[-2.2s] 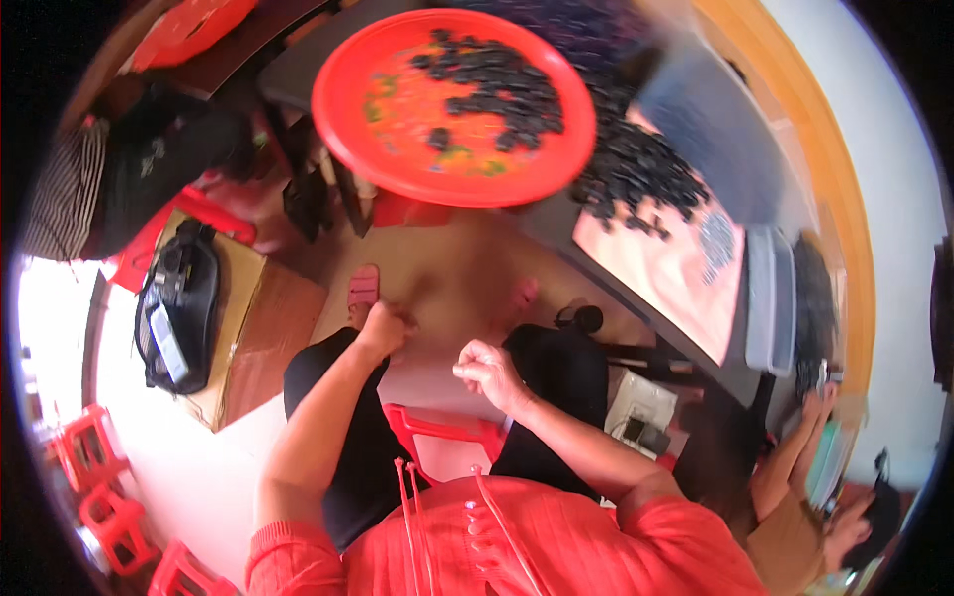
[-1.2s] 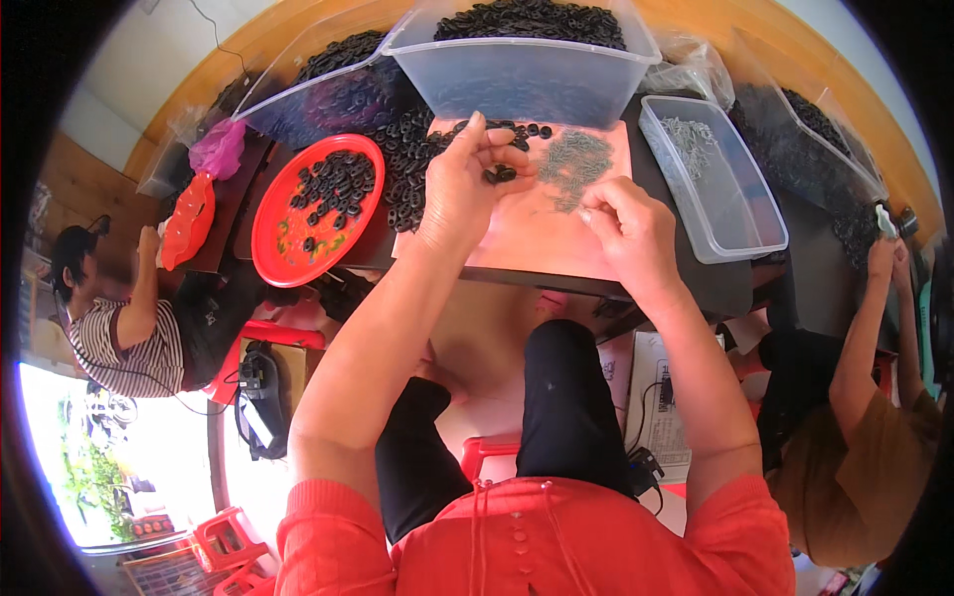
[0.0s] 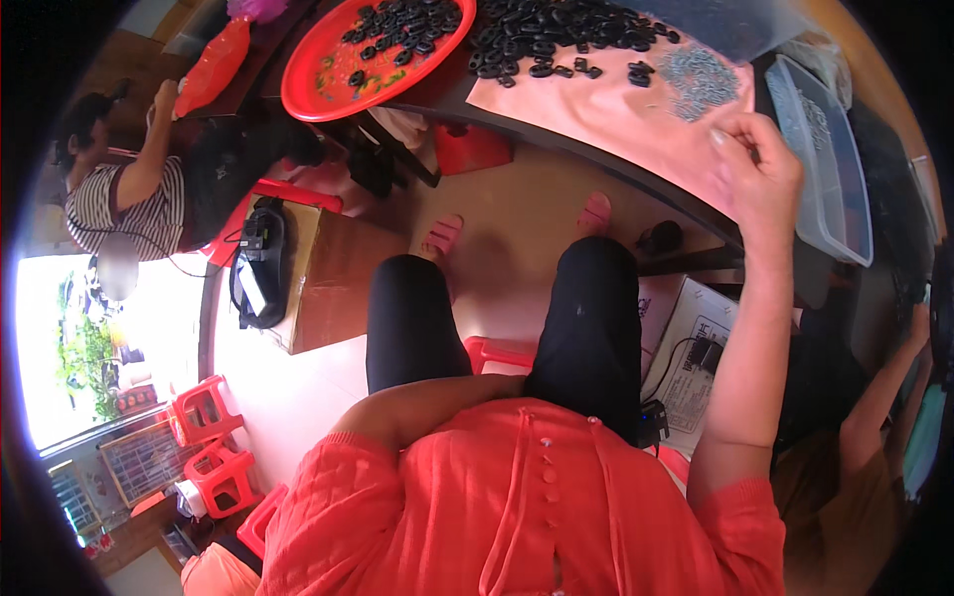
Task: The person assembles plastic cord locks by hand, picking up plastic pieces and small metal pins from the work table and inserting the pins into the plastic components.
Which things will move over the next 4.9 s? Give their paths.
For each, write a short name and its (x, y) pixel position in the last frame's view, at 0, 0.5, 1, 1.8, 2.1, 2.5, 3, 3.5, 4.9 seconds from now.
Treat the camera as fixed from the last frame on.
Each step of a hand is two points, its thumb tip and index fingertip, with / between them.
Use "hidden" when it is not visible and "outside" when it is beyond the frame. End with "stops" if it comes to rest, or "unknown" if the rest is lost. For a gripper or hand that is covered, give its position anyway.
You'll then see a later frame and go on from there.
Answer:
red plastic stool: (499, 356) (512, 328) (503, 324) (521, 273) hidden hidden hidden hidden hidden
black oval cord lock shell: (639, 79) (639, 79) (639, 79) (639, 79) (639, 79) (644, 74) (651, 66) (551, 101) (581, 71)
left hand: (543, 390)/(546, 388) (502, 392)/(506, 393) (565, 365)/(564, 361) (548, 306)/(544, 295) (488, 255)/(488, 250) (448, 278)/(443, 275) (500, 239)/(498, 237) (523, 81)/(540, 113) (567, 76)/(575, 82)
right hand: (718, 135)/(728, 137) (739, 166)/(742, 155) (718, 138)/(727, 141) (716, 165)/(722, 161) (697, 126)/(704, 127) (647, 96)/(648, 75) (665, 80)/(665, 69) (570, 115)/(567, 91) (593, 90)/(589, 53)

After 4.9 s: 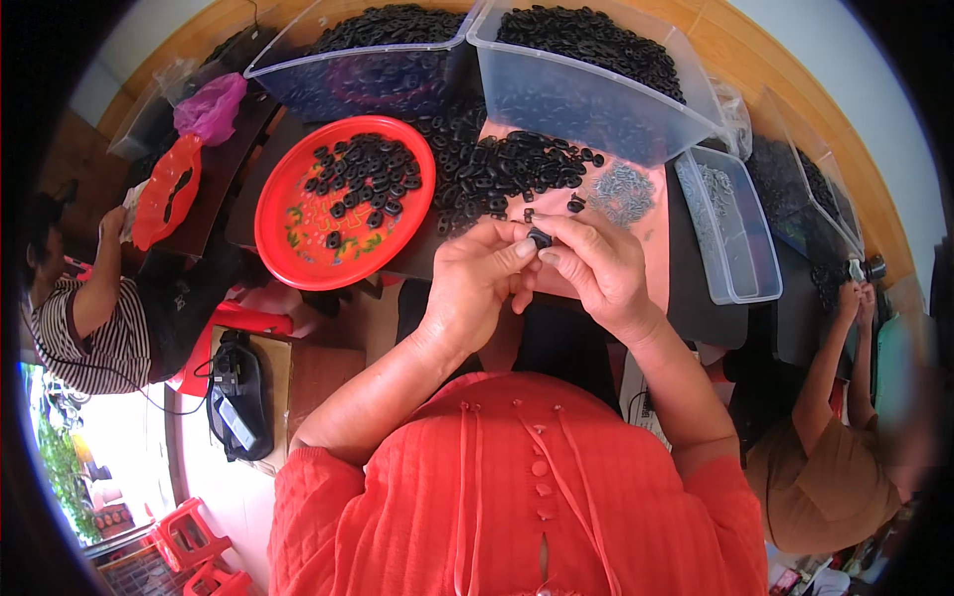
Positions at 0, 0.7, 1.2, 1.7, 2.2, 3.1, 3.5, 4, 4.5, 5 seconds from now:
left hand: (528, 239)/(532, 240) (400, 193)/(399, 189) (163, 479)/(118, 220) (141, 407)/(112, 314) (478, 141)/(458, 10) (551, 200)/(557, 190) (585, 212)/(585, 203) (622, 251)/(617, 254) (572, 259)/(572, 251) (579, 265)/(574, 256)
right hand: (549, 250)/(547, 224) (581, 263)/(580, 241) (645, 254)/(646, 245) (640, 254)/(639, 246) (640, 254)/(642, 247) (624, 277)/(634, 266) (655, 265)/(664, 259) (634, 256)/(638, 247) (746, 119)/(751, 119) (680, 99)/(680, 94)

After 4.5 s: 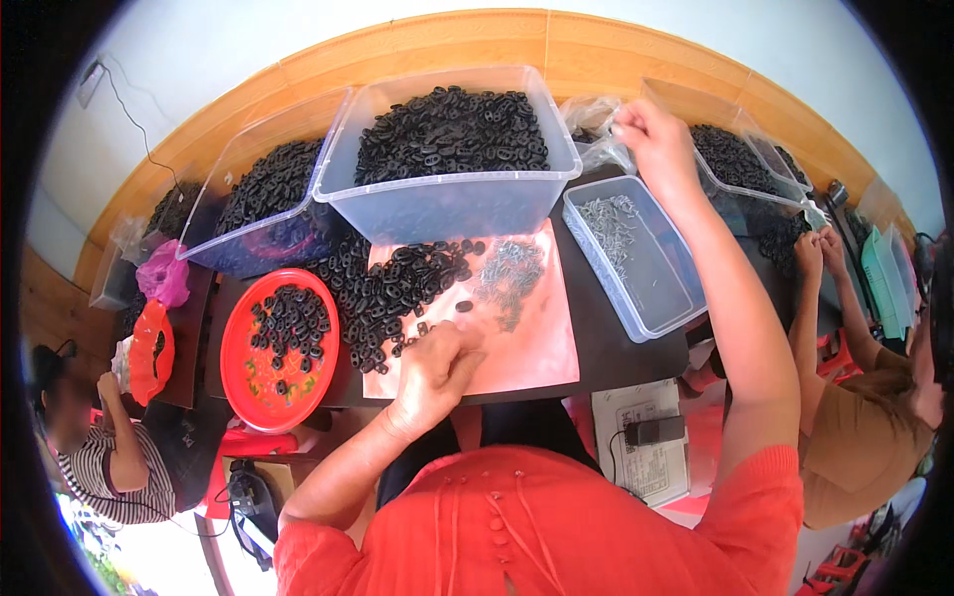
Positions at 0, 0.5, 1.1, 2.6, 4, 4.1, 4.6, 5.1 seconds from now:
left hand: (474, 351)/(471, 346) (483, 354)/(474, 349) outside (458, 343)/(455, 336) (471, 369)/(474, 372) (463, 377)/(467, 380) (442, 334)/(431, 325) (444, 337)/(443, 335)
right hand: (616, 133)/(620, 130) (557, 136)/(560, 129) (616, 263)/(611, 247) (514, 313)/(510, 310) (486, 372)/(491, 366) (482, 379)/(487, 373) (478, 330)/(482, 328) (496, 310)/(501, 306)

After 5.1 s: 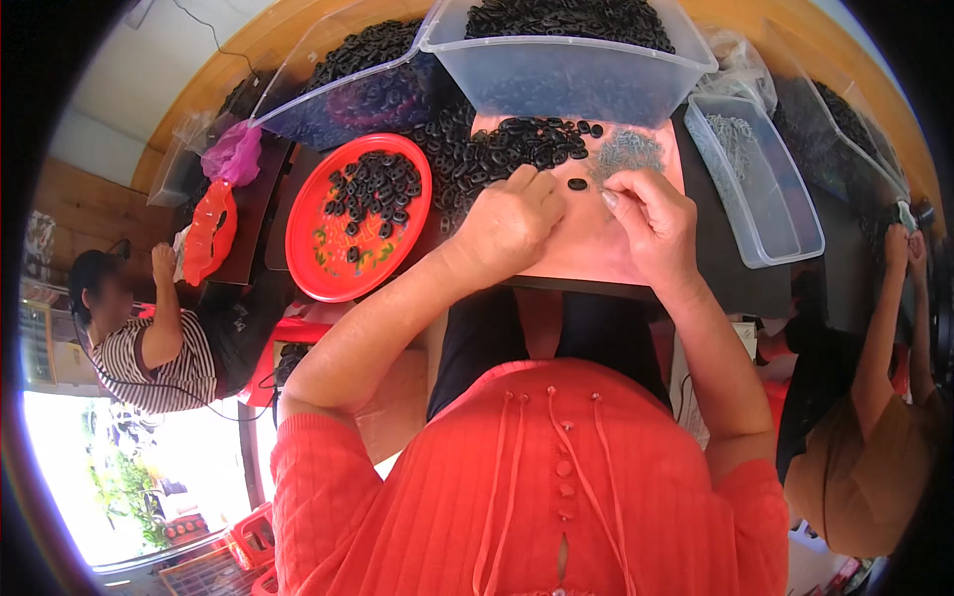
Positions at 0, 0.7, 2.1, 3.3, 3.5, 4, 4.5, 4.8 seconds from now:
small black cord lock plunger: hidden hidden (540, 206) (580, 204) (575, 210) (552, 220) stops
small metal pin: (608, 195) (601, 205) (609, 203) hidden hidden hidden (559, 224) (555, 227)
left hand: (546, 219)/(546, 217) (549, 213)/(553, 204) (530, 209)/(532, 198) (566, 200)/(580, 207) (561, 209)/(573, 216) (548, 224)/(558, 228) (547, 226)/(555, 229) (549, 229)/(551, 234)
right hand: (611, 196)/(617, 193) (607, 201)/(611, 195) (613, 198)/(619, 197) (588, 200)/(591, 206) (582, 207)/(587, 210) (566, 214)/(566, 215) (568, 223)/(570, 220) (572, 224)/(567, 219)

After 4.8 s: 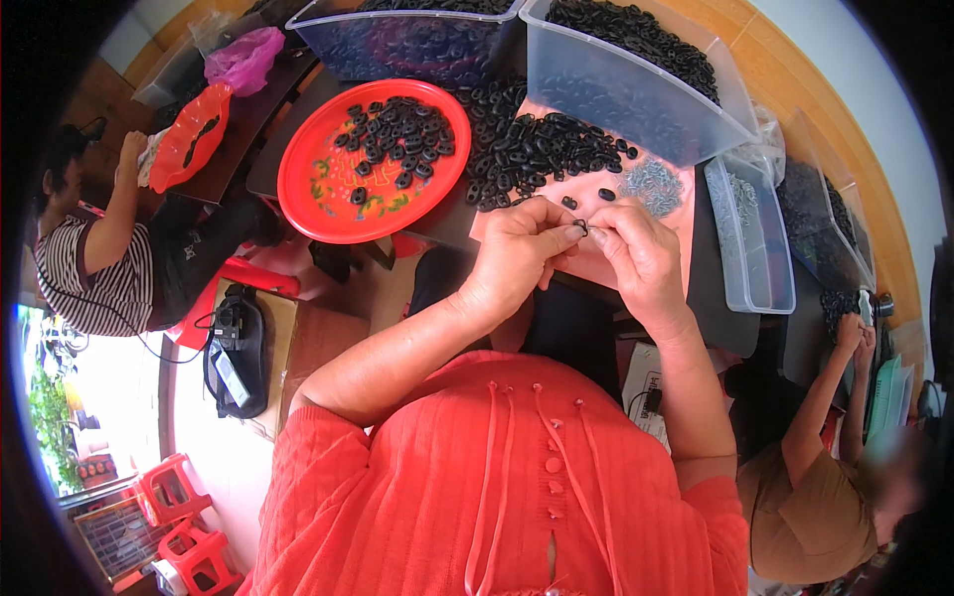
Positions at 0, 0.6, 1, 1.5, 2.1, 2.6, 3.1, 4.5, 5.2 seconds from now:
black oval cord lock shell: (607, 194) (607, 194) (607, 194) (607, 194) (606, 188) (596, 203) (590, 215) (580, 237) (571, 256)
left hand: (577, 227)/(575, 232) (575, 231)/(572, 240) (578, 242)/(572, 245) (582, 245)/(578, 245) (576, 224)/(573, 231) (573, 220)/(571, 228) (574, 219)/(570, 229) (579, 251)/(580, 223) (581, 279)/(570, 251)
right hand: (603, 229)/(603, 222) (596, 237)/(599, 231) (598, 241)/(602, 240) (594, 248)/(596, 249) (611, 193)/(616, 185) (599, 200)/(595, 211) (597, 211)/(594, 222) (595, 232)/(592, 247) (591, 250)/(573, 267)

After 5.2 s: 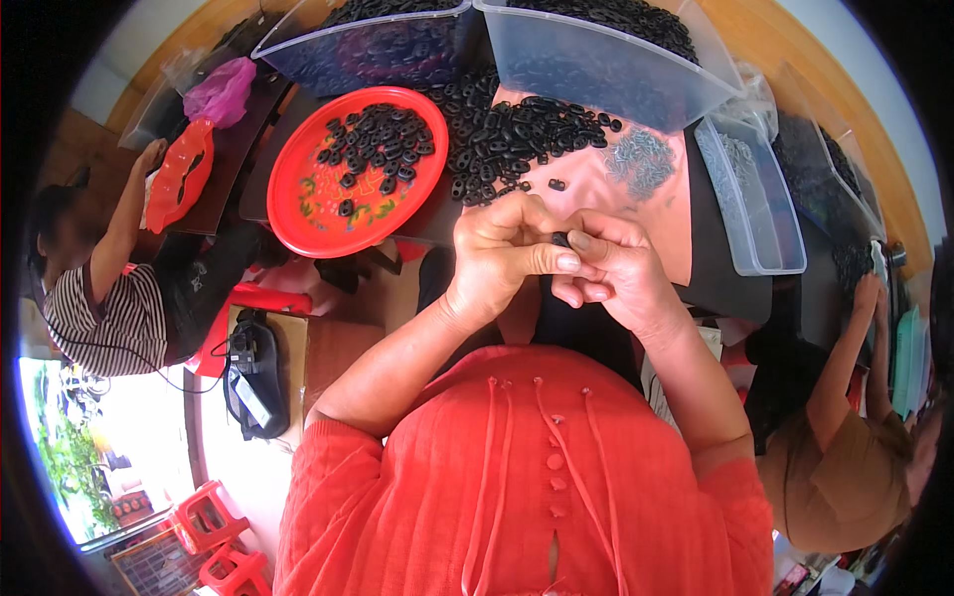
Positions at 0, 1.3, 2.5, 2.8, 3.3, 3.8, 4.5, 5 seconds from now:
black oval cord lock shell: (562, 238) (550, 255) (565, 244) (570, 251) (586, 236) (575, 245) (581, 260) (576, 272)
left hand: (574, 261)/(560, 233) (557, 272)/(549, 254) (551, 255)/(550, 249) (552, 261)/(553, 255) (565, 253)/(570, 254) (564, 260)/(557, 255) (564, 272)/(562, 267) (563, 287)/(576, 260)
right hand: (582, 230)/(566, 249) (564, 247)/(562, 264) (570, 247)/(567, 239) (572, 257)/(580, 248) (591, 234)/(591, 234) (576, 246)/(578, 247) (590, 254)/(589, 262) (585, 261)/(584, 271)

